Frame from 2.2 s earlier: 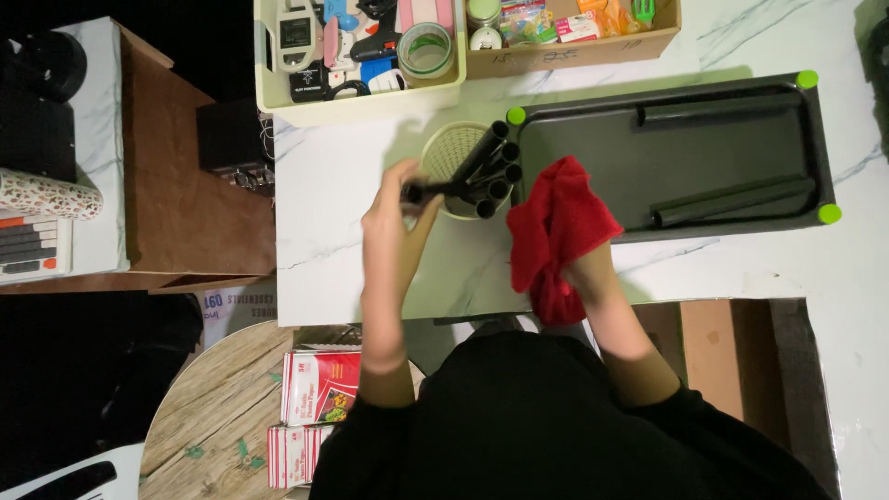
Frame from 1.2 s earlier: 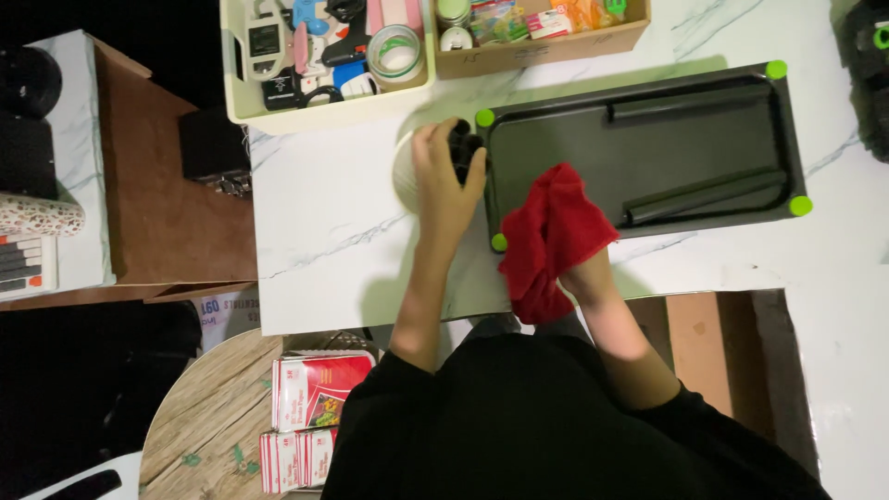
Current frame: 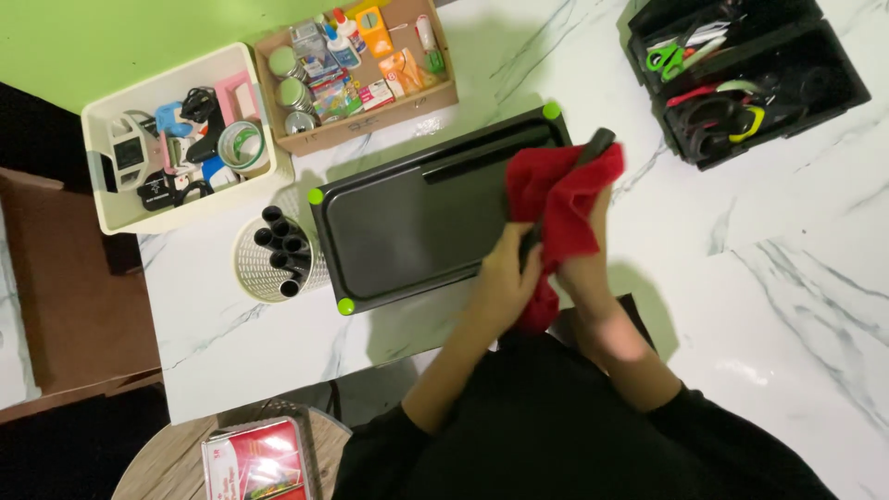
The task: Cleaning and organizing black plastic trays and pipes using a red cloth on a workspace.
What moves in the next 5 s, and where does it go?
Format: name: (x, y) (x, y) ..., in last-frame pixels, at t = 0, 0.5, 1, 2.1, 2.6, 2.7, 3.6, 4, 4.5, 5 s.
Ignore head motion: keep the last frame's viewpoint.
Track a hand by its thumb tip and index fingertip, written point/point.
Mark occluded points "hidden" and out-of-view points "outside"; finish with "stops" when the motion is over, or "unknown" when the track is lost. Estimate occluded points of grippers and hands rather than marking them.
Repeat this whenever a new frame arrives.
red cloth: (563, 201) (590, 174) (512, 223) (350, 278) (370, 252) (383, 248) (331, 255) (334, 253) (295, 259) (316, 255)
bunch of black pipes: (283, 247) (283, 247) (283, 247) (283, 247) (283, 247) (283, 247) (277, 229) (264, 243) stops
black plastic pipe: (567, 192) (568, 221) (518, 189) (194, 280) (182, 308) (173, 307) hidden hidden hidden hidden
left hand: (538, 247)/(527, 225) (526, 241)/(562, 255) (471, 254)/(458, 233) (248, 296)/(234, 272) (203, 340)/(184, 311) (201, 324)/(167, 296) (288, 254)/(228, 201) (295, 282)/(228, 213) (250, 233)/(263, 204) (214, 235)/(244, 201)
right hand: (563, 193)/(594, 155) (622, 132)/(587, 135) (511, 204)/(511, 195) (320, 254)/(327, 274) (349, 256)/(360, 221) (364, 237)/(369, 216) (320, 225)/(307, 223) (323, 229)/(312, 214) (263, 279)/(245, 220) (308, 229)/(288, 219)

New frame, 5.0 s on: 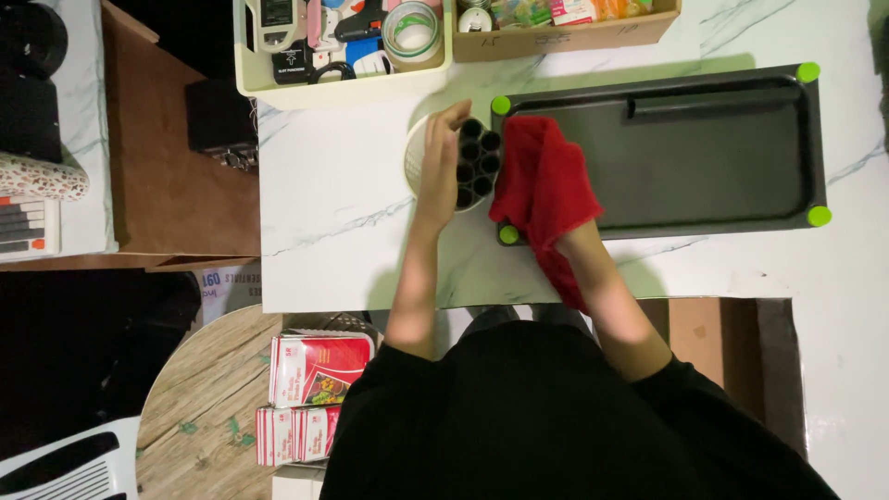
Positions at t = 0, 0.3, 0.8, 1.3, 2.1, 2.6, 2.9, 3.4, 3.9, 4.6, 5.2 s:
red cloth: (545, 185) (570, 195) (724, 193) (765, 220) (775, 162) (621, 211) (539, 237) (519, 248) (541, 240) (543, 236) (688, 166)
black plastic pipe: (711, 103) (711, 103) (711, 103) (753, 145) (739, 201) (655, 172) (581, 152) (389, 180) (421, 201) hidden hidden
left hand: (449, 132)/(469, 105) (433, 129)/(454, 102) (651, 151)/(653, 128) (719, 171)/(704, 155) (692, 225)/(709, 238) (578, 237)/(537, 205) (520, 237)/(480, 196) (407, 201)/(405, 177) (415, 224)/(398, 196) (484, 199)/(448, 140) (515, 226)/(523, 206)
right hand: (558, 152)/(520, 137) (587, 147)/(552, 139) (784, 151)/(738, 130) (841, 181)/(802, 151) (839, 113)/(794, 117) (630, 182)/(626, 170) (541, 209)/(521, 197) (509, 216)/(503, 210) (566, 183)/(529, 193) (555, 187)/(532, 190) (714, 168)/(705, 131)

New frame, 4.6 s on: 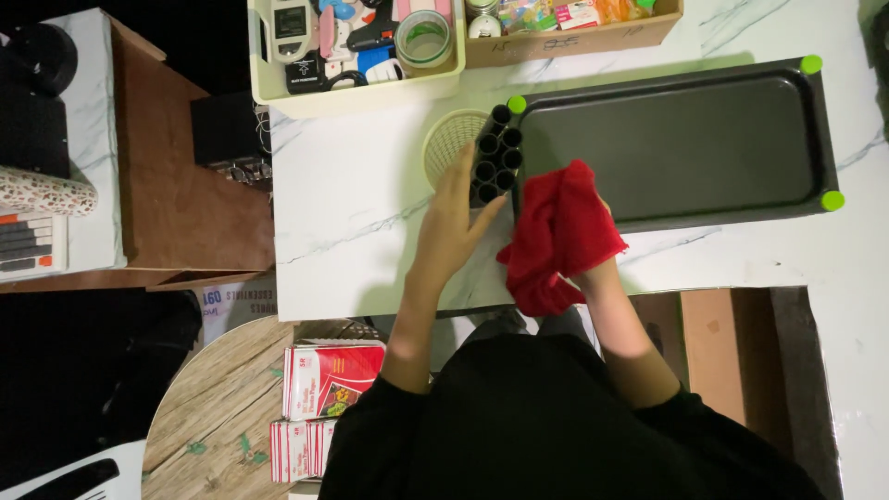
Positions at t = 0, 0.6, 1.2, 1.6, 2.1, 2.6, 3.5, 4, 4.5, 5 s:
red cloth: (561, 233) (699, 159) (557, 160) (556, 155) (558, 149) (567, 142) (556, 161) (559, 204) (562, 214) (560, 225)
round white mesh basket: (468, 158) (468, 158) (447, 153) (385, 137) (319, 129) (322, 141) stops
bunch of black pipes: (496, 157) (488, 160) (458, 141) (391, 117) (304, 114) stops
left hand: (502, 198)/(465, 141) (533, 225)/(541, 204) (464, 199)/(437, 183) (404, 185)/(381, 181) (346, 161)/(299, 155) (512, 157)/(486, 133) (496, 149)/(495, 133) (530, 132)/(518, 100) (518, 120)/(513, 95) (495, 116)/(514, 95)
right hand: (573, 184)/(548, 189) (726, 159)/(714, 124) (487, 142)/(490, 100) (475, 140)/(479, 115) (487, 172)/(480, 132) (519, 162)/(516, 116) (518, 182)/(516, 135) (558, 227)/(544, 199) (566, 228)/(541, 201) (559, 220)/(522, 199)

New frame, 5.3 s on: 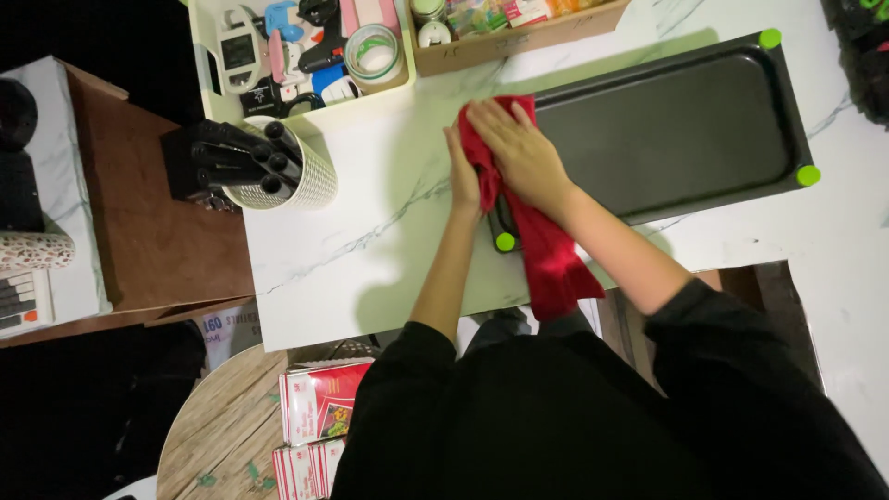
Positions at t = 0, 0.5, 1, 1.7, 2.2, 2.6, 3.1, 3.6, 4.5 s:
red cloth: (528, 208) (590, 187) (577, 173) (734, 168) (778, 163) (783, 164) (795, 188) (740, 209) (617, 187)
left hand: (445, 128)/(470, 103) (495, 128)/(471, 91) (492, 132)/(469, 95) (663, 140)/(652, 80) (719, 114)/(704, 54) (726, 118)/(716, 53) (716, 115)/(706, 52) (706, 117)/(695, 56) (515, 149)/(481, 127)
right hand: (489, 151)/(465, 112) (611, 82)/(606, 53) (519, 128)/(513, 78) (726, 72)/(795, 14) (771, 157)/(841, 89) (766, 97)/(847, 28) (781, 203)/(856, 142) (723, 243)/(721, 191) (603, 230)/(569, 195)

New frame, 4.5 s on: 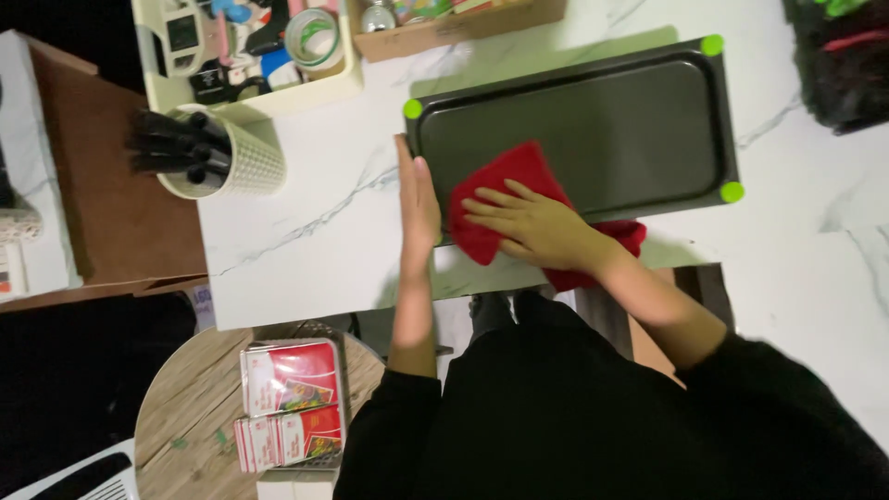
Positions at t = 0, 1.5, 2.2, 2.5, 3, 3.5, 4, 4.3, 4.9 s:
red cloth: (514, 201) (470, 213) (573, 181) (575, 169) (484, 183) (573, 177) (492, 183) (534, 200) (608, 166)
left hand: (424, 161)/(399, 138) (423, 165)/(405, 130) (464, 168)/(412, 132) (459, 165)/(414, 132) (447, 161)/(407, 123) (457, 165)/(421, 126) (469, 177)/(441, 125) (456, 173)/(436, 126) (468, 174)/(453, 134)
right hand: (501, 242)/(469, 207) (433, 181)/(432, 168) (590, 100)/(594, 92) (569, 120)/(569, 92) (444, 187)/(431, 152) (548, 184)/(538, 137) (456, 192)/(438, 151) (524, 212)/(483, 204) (596, 152)/(562, 125)

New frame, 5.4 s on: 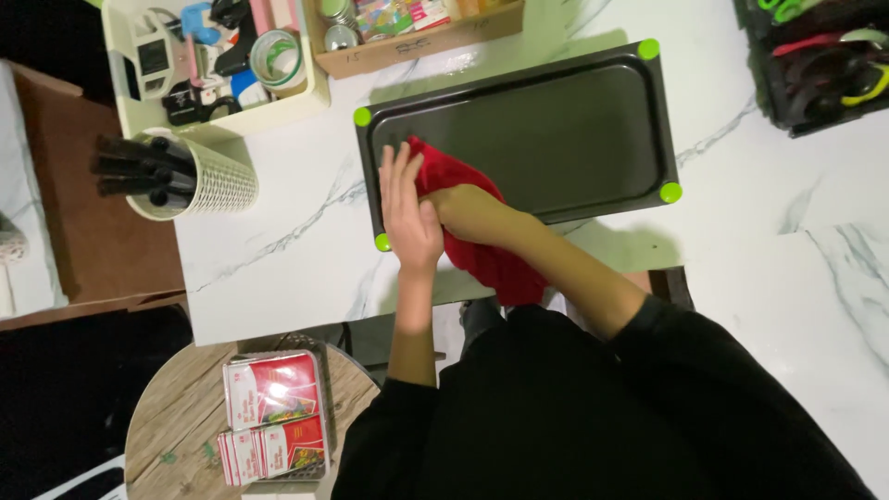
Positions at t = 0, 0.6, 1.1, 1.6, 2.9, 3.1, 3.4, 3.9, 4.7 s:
red cloth: (475, 222) (602, 189) (615, 185) (603, 160) (603, 199) (599, 237) (654, 245) (653, 254) (653, 254)
left hand: (421, 192)/(412, 153) (431, 174)/(430, 155) (556, 175)/(526, 132) (560, 187)/(526, 131) (564, 202)/(543, 153) (567, 206)/(549, 157) (595, 237)/(606, 211) (542, 231)/(558, 226) (520, 216)/(544, 217)
right hand: (436, 221)/(428, 219) (648, 179)/(613, 179) (592, 191)/(620, 152) (571, 114)/(592, 77) (621, 150)/(612, 127) (664, 205)/(649, 184) (738, 219)/(735, 190) (662, 177)/(689, 165) (681, 165)/(693, 170)

